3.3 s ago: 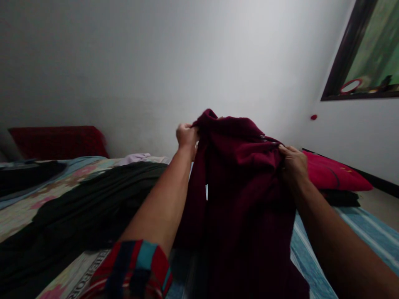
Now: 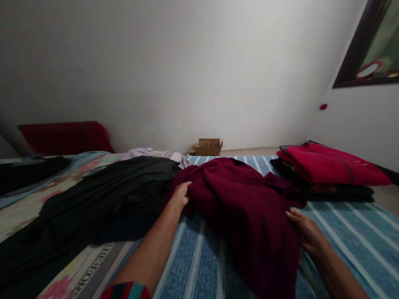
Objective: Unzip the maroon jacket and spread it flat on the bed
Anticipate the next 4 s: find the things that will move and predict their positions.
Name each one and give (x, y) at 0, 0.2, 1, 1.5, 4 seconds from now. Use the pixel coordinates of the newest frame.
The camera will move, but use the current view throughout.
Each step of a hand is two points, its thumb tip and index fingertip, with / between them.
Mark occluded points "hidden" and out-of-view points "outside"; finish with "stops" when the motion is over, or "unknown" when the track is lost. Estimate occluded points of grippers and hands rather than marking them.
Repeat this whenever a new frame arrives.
maroon jacket: (242, 208) (238, 211) (237, 206) (232, 232) (229, 223)
left hand: (192, 177)/(195, 178) (198, 200)/(196, 197) (213, 225)/(207, 203) (152, 233)/(156, 218) (140, 263)/(144, 259)
right hand: (282, 215)/(284, 210) (284, 225)/(286, 221) (281, 256)/(267, 241) (319, 283)/(295, 261) (304, 243)/(301, 245)

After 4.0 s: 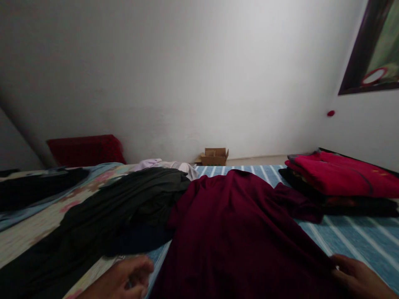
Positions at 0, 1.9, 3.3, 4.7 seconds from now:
maroon jacket: (240, 237) (237, 216) (242, 220) (245, 235)
left hand: (154, 275)/(158, 271) (208, 179)/(207, 179) (216, 171)/(214, 170) (243, 207)/(240, 201)
right hand: (324, 262)/(322, 265) (263, 185)/(268, 185) (269, 175)/(269, 173) (265, 232)/(263, 218)

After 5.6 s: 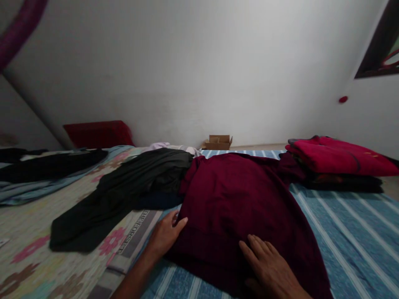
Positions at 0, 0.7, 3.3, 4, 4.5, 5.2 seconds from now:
left hand: (185, 217)/(181, 210) (163, 249)/(171, 222) unknown
right hand: (253, 274)/(239, 245) (257, 260)/(247, 260) (313, 250)/(321, 241) outside/(314, 256) outside/(308, 258) outside/(313, 267)

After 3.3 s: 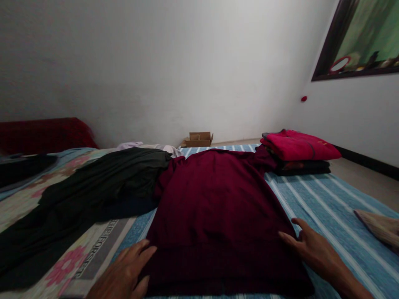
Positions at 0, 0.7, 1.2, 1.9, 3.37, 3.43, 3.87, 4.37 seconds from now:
right hand: (282, 231)/(288, 222) (291, 274)/(282, 236) (309, 267)/(278, 239) (315, 275)/(283, 246) (240, 266)/(225, 252) (227, 266)/(213, 253) (218, 276)/(205, 257) (214, 274)/(204, 256)

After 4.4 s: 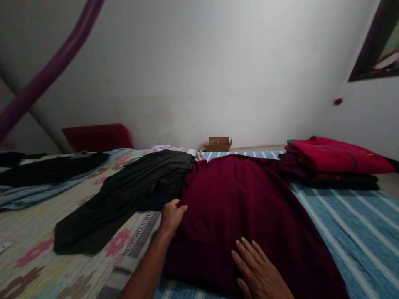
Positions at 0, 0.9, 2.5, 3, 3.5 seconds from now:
left hand: (189, 207)/(187, 207) (195, 208)/(197, 202) (262, 216)/(258, 203) stops

